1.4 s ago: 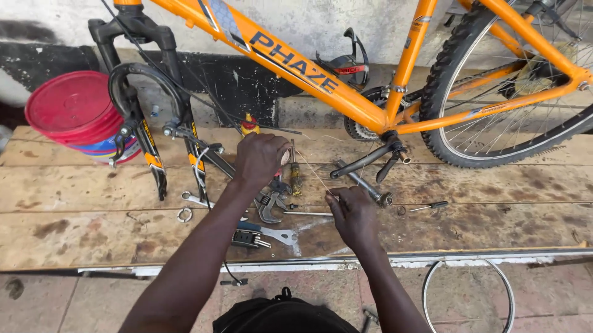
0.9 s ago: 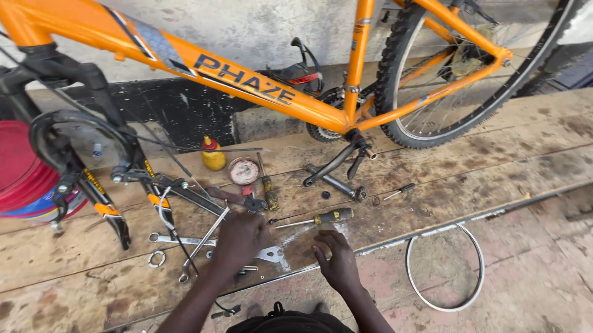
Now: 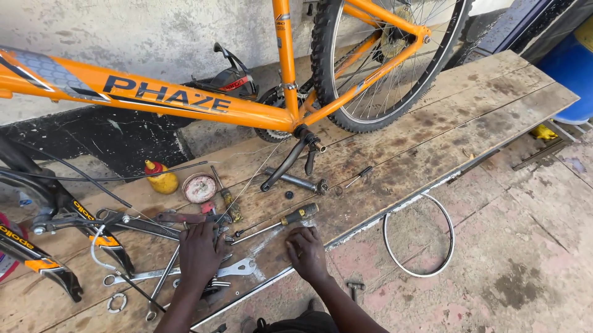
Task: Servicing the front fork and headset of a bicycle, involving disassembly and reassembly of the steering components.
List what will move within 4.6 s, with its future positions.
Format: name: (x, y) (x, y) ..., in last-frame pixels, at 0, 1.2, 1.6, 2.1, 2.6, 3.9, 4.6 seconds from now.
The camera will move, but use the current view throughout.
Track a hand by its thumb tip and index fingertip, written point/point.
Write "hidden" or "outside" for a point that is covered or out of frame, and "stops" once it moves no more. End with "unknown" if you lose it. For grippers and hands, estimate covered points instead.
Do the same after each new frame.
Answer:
left hand: (222, 237)/(217, 231) (337, 141)/(305, 131) (334, 147)/(306, 135) (342, 143)/(312, 139) (335, 145)/(312, 145) (305, 153)/(297, 152) (304, 149)/(301, 156)
right hand: (288, 241)/(288, 242) (321, 151)/(319, 167) (306, 160)/(302, 169) (324, 147)/(329, 154) (316, 152)/(316, 169) (309, 151)/(313, 169) (307, 155)/(315, 170)

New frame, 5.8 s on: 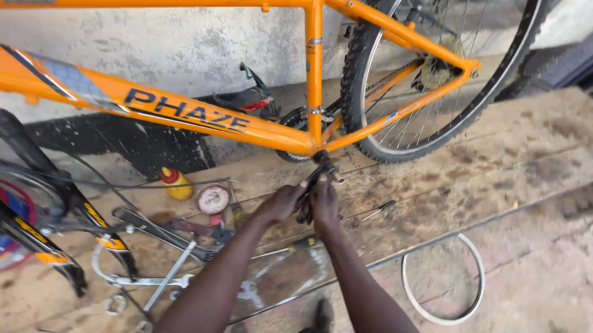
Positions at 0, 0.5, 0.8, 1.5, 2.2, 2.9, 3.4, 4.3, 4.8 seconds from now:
left hand: (307, 177)/(300, 210) (307, 178)/(300, 206) (307, 175)/(299, 199) (302, 179)/(298, 202) (297, 170)/(295, 206) (288, 161)/(268, 189) (289, 166)/(272, 194) (308, 186)/(310, 209) (298, 179)/(301, 203)
right hand: (324, 177)/(314, 193) (324, 184)/(315, 188) (324, 180)/(313, 186) (317, 179)/(310, 189) (315, 174)/(313, 181) (312, 169)/(306, 183) (321, 171)/(316, 181) (338, 184)/(325, 183) (342, 186)/(336, 183)

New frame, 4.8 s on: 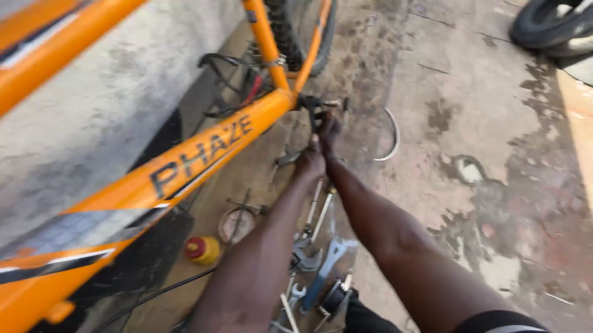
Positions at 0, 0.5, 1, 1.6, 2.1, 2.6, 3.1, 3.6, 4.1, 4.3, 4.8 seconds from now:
orange Phaze bicycle: (204, 155) (204, 155) (204, 155) (204, 155) (204, 155) (204, 155) (204, 155) (209, 141) (214, 135) (223, 137) (221, 135)
left hand: (311, 132)/(318, 151) (315, 132)/(319, 153) (313, 133)/(315, 156) (323, 128)/(324, 153) (323, 127)/(321, 147) (324, 214)/(314, 211) outside (202, 299)/(212, 315) (197, 303)/(192, 309) (207, 307)/(203, 309) (204, 307)/(199, 310)
right hand: (331, 111)/(318, 116) (332, 113)/(315, 121) (330, 112)/(323, 127) (334, 111)/(333, 120) (332, 109)/(330, 125) (340, 92)/(336, 95) (330, 6)/(327, 18) outside/(245, 7) outside/(255, 6) outside/(257, 9) outside/(255, 7)

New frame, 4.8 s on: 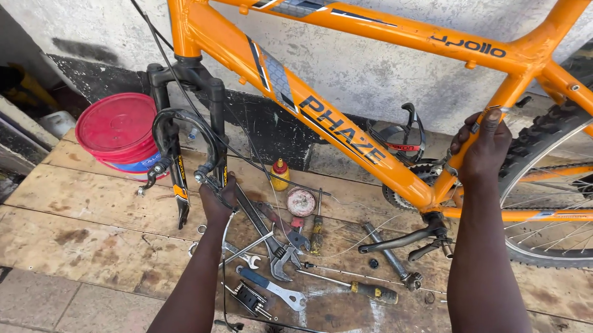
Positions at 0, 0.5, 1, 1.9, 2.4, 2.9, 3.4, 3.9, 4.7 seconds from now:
orange Phaze bicycle: (343, 131) (344, 132) (343, 133) (316, 127) stops
left hand: (232, 173)/(230, 174) (231, 175)/(229, 178) (230, 172)/(228, 181) (113, 171)/(138, 173) (149, 140)/(145, 138) (75, 151)/(102, 150) outside outside outside
right hand: (500, 110)/(470, 124) (499, 112)/(471, 125) (493, 117)/(471, 126) (196, 152)/(215, 159) (101, 105)/(138, 120) (192, 100)/(213, 114) outside outside outside

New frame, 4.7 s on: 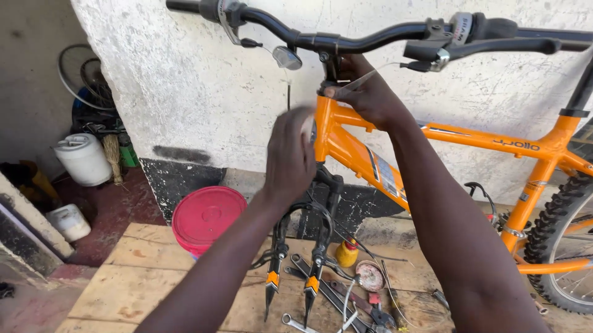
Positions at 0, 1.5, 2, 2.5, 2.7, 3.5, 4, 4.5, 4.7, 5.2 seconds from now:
black handlebar with stem and levers: (326, 43) (365, 70) (344, 113) (361, 87) (372, 87) (339, 150) (329, 246) outside outside outside
left hand: (303, 129)/(309, 107) (315, 177)/(305, 167) (304, 182)/(294, 162) (288, 161)/(301, 148) (279, 159)/(289, 156) (246, 233)/(253, 254) (287, 314)/(316, 266) outside outside outside
right hand: (324, 88)/(323, 60) (374, 10)/(375, 15) (351, 128)/(351, 133) (350, 107)/(349, 112) (353, 94)/(364, 113) (342, 148)/(338, 161) (369, 222)/(363, 233) (409, 306)/(398, 323) outside outside

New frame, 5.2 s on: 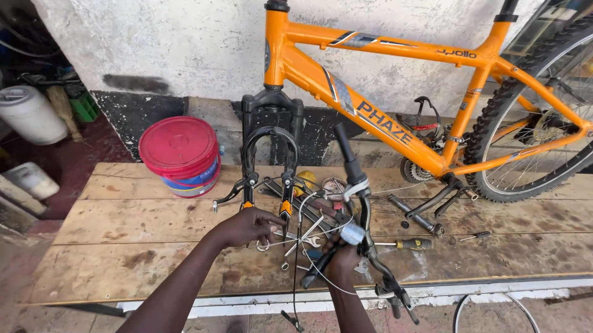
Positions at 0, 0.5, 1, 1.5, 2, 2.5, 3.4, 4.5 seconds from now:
black handlebar with stem and levers: (366, 240) (335, 213) (301, 174) stops
black headset locknut: (277, 3) (277, 3) (277, 3) (277, 3) outside outside outside outside
left hand: (270, 229)/(284, 226) (275, 238)/(283, 235) outside outside outside outside (285, 55)/(269, 53) (276, 20)/(267, 11)
right hand: (346, 236)/(342, 240) (336, 219)/(328, 224) unknown

